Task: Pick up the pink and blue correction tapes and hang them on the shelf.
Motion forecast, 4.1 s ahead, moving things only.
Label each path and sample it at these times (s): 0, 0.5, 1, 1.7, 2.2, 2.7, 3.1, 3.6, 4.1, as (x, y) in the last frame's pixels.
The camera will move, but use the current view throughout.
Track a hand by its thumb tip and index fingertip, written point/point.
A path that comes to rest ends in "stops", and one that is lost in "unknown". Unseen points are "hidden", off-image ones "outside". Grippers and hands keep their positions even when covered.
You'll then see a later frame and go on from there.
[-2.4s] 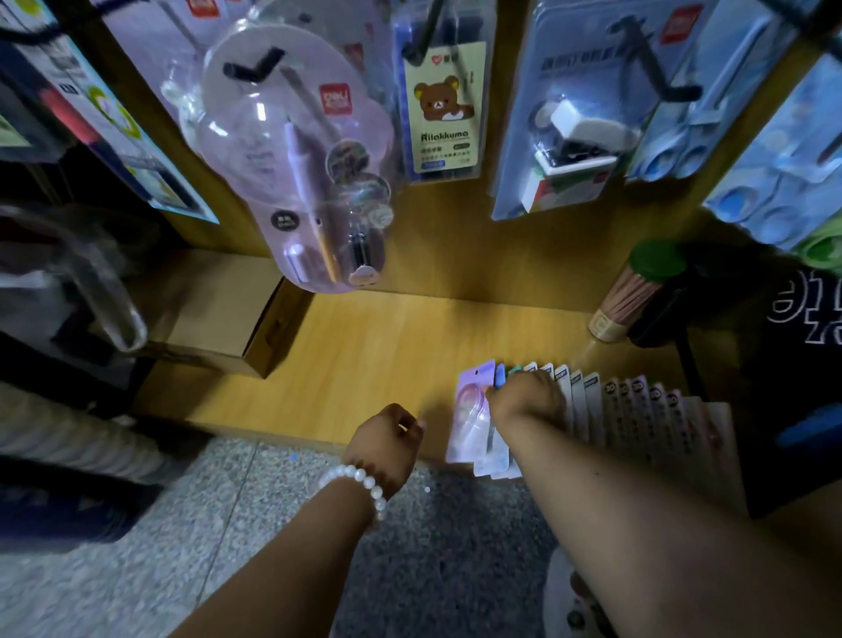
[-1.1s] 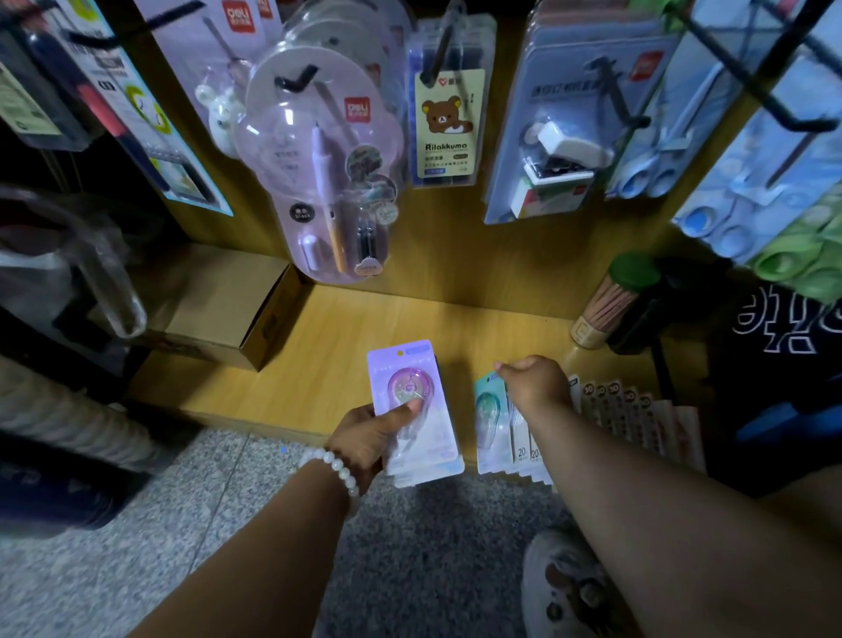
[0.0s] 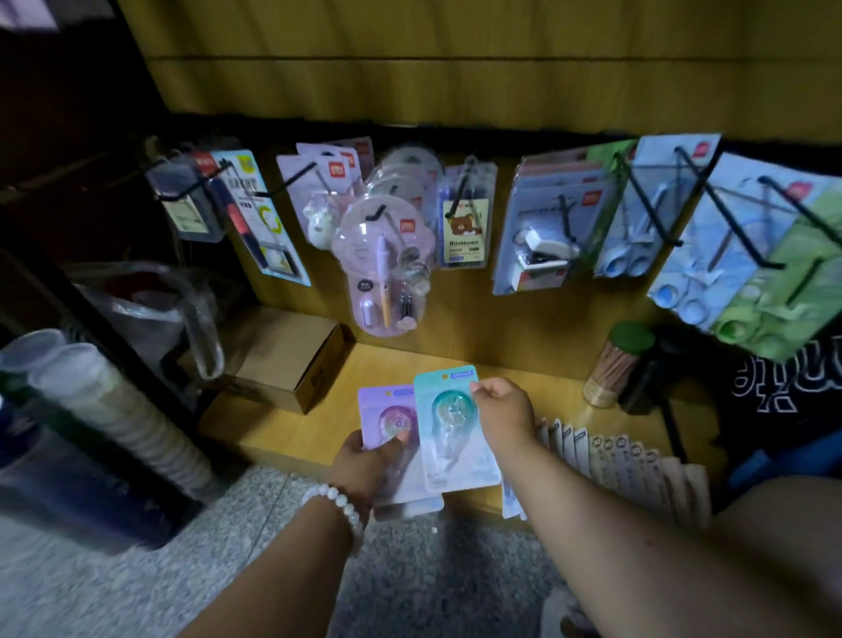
pink correction tape on purple card: (393, 443) (365, 432) (330, 368) (445, 103) (453, 5) (481, 65) (513, 182) hidden outside
blue correction tape on blue card: (410, 508) (412, 520) (360, 475) (467, 269) (468, 206) (473, 258) (395, 257) (425, 229) (436, 227)
teal correction tape pack: (455, 429) (440, 429) (433, 371) outside outside outside outside outside hidden
left hand: (413, 433)/(399, 439) (414, 425)/(410, 418) (383, 329)/(399, 349) (437, 64)/(435, 133) outside/(439, 44) (484, 46)/(470, 118) (423, 119)/(486, 204) (409, 166)/(436, 203) (425, 151)/(441, 209)
right hand: (472, 383)/(468, 392) (451, 371)/(450, 392) (439, 363)/(437, 351) outside outside outside (494, 157)/(495, 187) outside outside

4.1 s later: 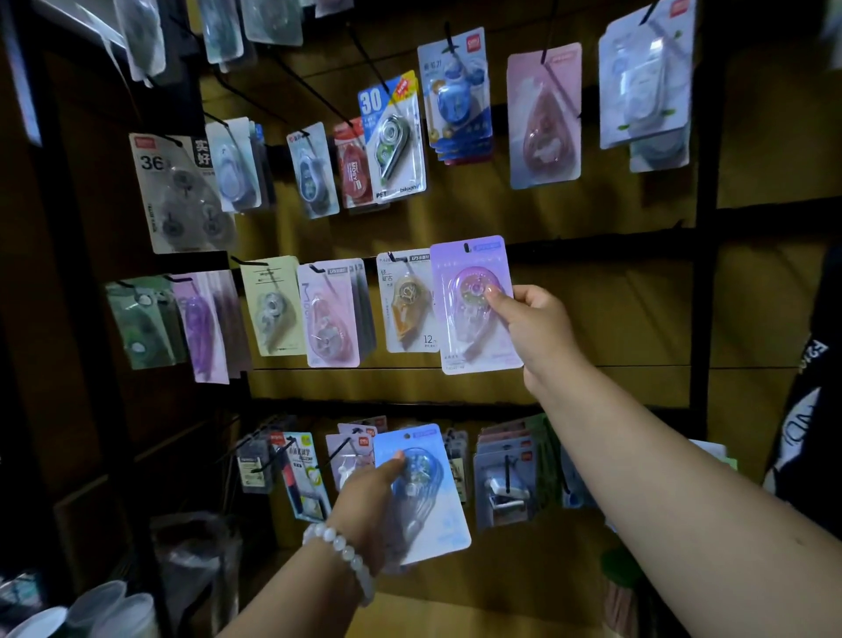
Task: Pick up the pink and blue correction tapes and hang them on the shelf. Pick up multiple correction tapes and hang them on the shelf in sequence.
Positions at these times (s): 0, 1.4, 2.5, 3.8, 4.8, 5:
pink correction tape on purple card: (474, 305) (473, 264) hidden hidden hidden hidden
blue correction tape on blue card: (421, 493) (469, 350) (472, 304) hidden hidden hidden
left hand: (413, 454)/(424, 482) (392, 447)/(396, 466) (401, 457)/(400, 473) outside outside outside
right hand: (484, 287)/(492, 296) (470, 335)/(474, 341) (473, 294)/(488, 322) outside outside outside

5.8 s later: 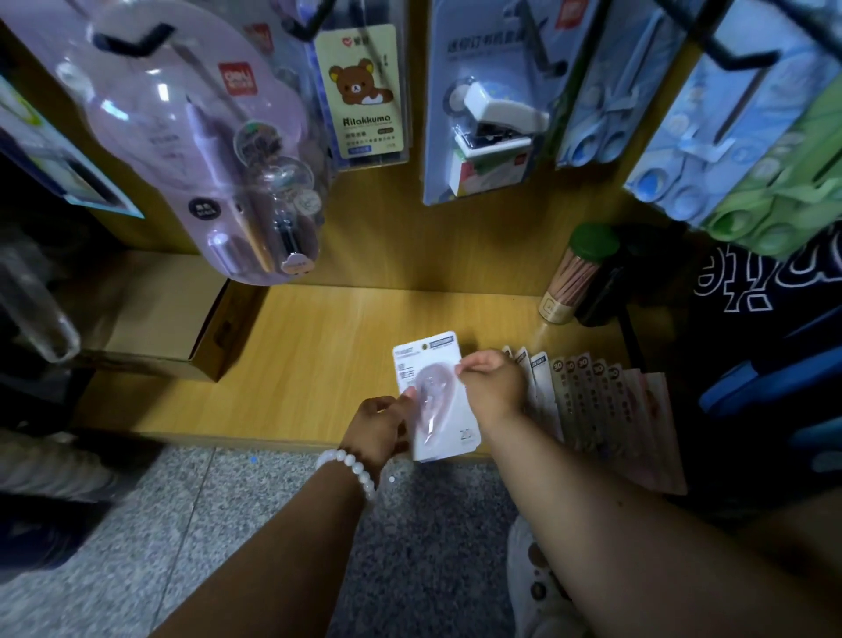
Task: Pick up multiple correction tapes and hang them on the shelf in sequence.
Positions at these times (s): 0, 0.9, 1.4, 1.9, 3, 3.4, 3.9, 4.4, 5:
blue correction tape on white card: hidden (411, 411) (411, 419) (432, 431) hidden hidden hidden hidden hidden
pink correction tape on white card: (435, 397) (337, 445) (366, 406) (386, 412) hidden hidden hidden hidden hidden
pink correction tape on white card: hidden (528, 393) (528, 393) (518, 369) hidden hidden hidden hidden hidden
yellow correction tape on white card: hidden (504, 393) (504, 393) (500, 395) (429, 406) (443, 417) (421, 423) (381, 406) (356, 460)
yellow correction tape on white card: hidden (536, 391) (536, 391) (536, 391) (536, 391) (527, 402) (514, 391) (460, 364) (510, 499)
left hand: (418, 389)/(413, 407) (337, 445)/(336, 434) (411, 418)/(412, 407) (433, 432)/(429, 419) (429, 399)/(429, 400) (441, 412)/(444, 408) (428, 415)/(417, 414) (386, 400)/(387, 402) (414, 433)/(409, 419)
right hand: (460, 371)/(457, 367) (401, 409)/(417, 392) (446, 375)/(457, 376) (499, 384)/(529, 394) (494, 363)/(484, 385) (532, 392)/(560, 391) (521, 391)/(528, 391) (480, 339)/(480, 338) (443, 399)/(458, 391)

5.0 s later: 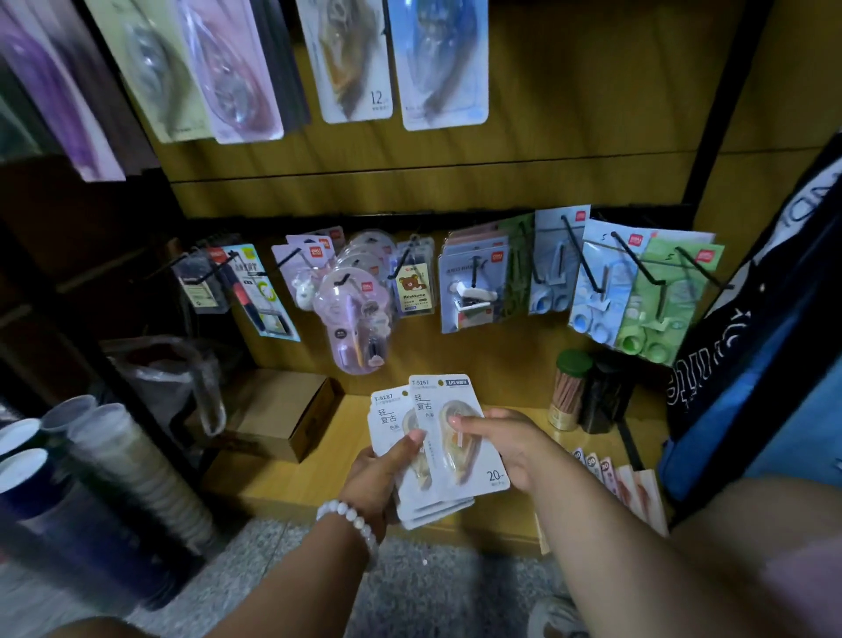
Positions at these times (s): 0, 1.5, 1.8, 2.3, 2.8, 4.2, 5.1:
pink correction tape on white card: hidden (499, 295) (502, 305) (502, 308) (508, 321) (461, 249) (460, 256)
yellow correction tape on white card: (399, 447) (476, 209) (483, 223) (485, 229) (487, 240) outside outside
yellow correction tape on white card: (458, 435) outside outside outside outside hidden hidden
left hand: (427, 435)/(428, 442) (476, 200)/(475, 236) (486, 212)/(484, 246) (486, 221)/(488, 251) (494, 221)/(490, 247) (467, 221)/(472, 253) (462, 230)/(473, 251)
right hand: (444, 423)/(455, 426) outside outside outside (492, 171)/(502, 227) outside (583, 9)/(631, 32)

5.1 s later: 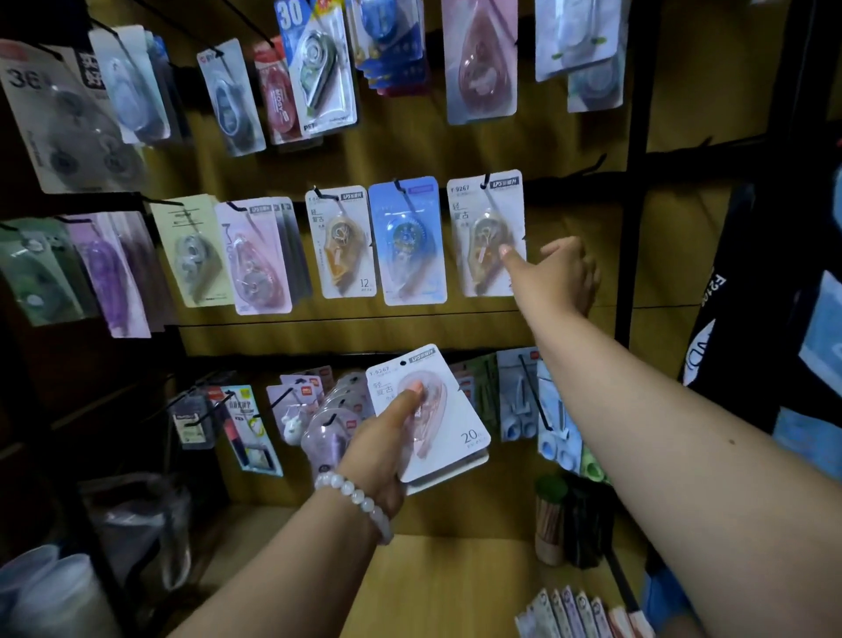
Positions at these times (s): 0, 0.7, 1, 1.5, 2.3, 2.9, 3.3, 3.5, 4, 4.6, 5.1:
blue correction tape on white card: (450, 472) (382, 422) (390, 438) (415, 454) (428, 446) (426, 444) (431, 459) (434, 471) (476, 422) (496, 231) (487, 239)
pink correction tape on white card: hidden hidden hidden hidden hidden hidden (375, 425) (378, 438) (417, 470) (426, 464) (428, 467)
pink correction tape on white card: (428, 412) (440, 443) (450, 437) (465, 394) (490, 232) (486, 238) (484, 240) (484, 240) (484, 240) hidden hidden
left hand: (429, 389)/(440, 401) (418, 405)/(442, 430) (401, 415)/(425, 422) (407, 417)/(420, 430) (415, 410)/(431, 422) (416, 408)/(426, 420) (426, 426)/(433, 437) (425, 438)/(434, 447) (407, 444)/(412, 453) (412, 438)/(415, 449) (412, 441)/(426, 452)
right hand: (503, 242)/(538, 252) (437, 416)/(439, 428) (449, 410)/(448, 423) (476, 375)/(469, 375) (503, 208)/(498, 202) (501, 260)/(532, 254) (437, 420)/(454, 446) (437, 445)/(454, 461) (480, 392)/(484, 407) (510, 200)/(513, 214) (498, 214)/(508, 236)

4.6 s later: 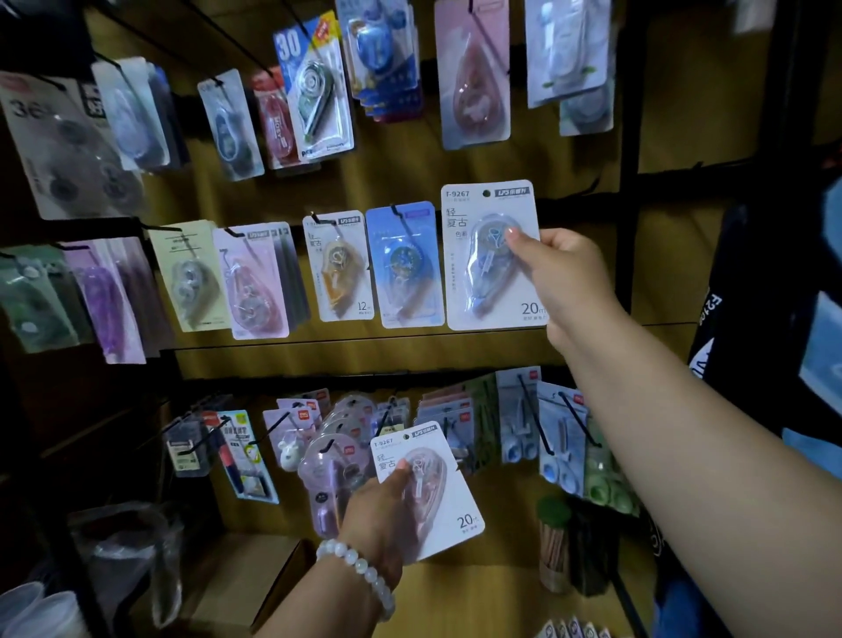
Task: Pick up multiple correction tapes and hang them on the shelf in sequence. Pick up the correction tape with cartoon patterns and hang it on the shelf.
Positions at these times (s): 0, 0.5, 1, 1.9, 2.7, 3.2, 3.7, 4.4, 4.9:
pink correction tape on white card: (426, 491) (429, 493) (431, 492) (481, 315) (485, 260) (484, 263) (483, 273) hidden hidden
left hand: (412, 464)/(415, 474) (411, 466)/(426, 477) (415, 462)/(430, 472) (402, 478)/(415, 492) (405, 497)/(405, 511) (412, 501)/(411, 516) (440, 530)/(438, 547) (482, 632)/outside outside
right hand: (506, 225)/(509, 238) (494, 237)/(505, 259) (458, 387)/(480, 384) (486, 300)/(486, 305) (490, 238)/(488, 244) (488, 250)/(506, 287) (501, 410)/(513, 433) (553, 613)/(583, 625) outside

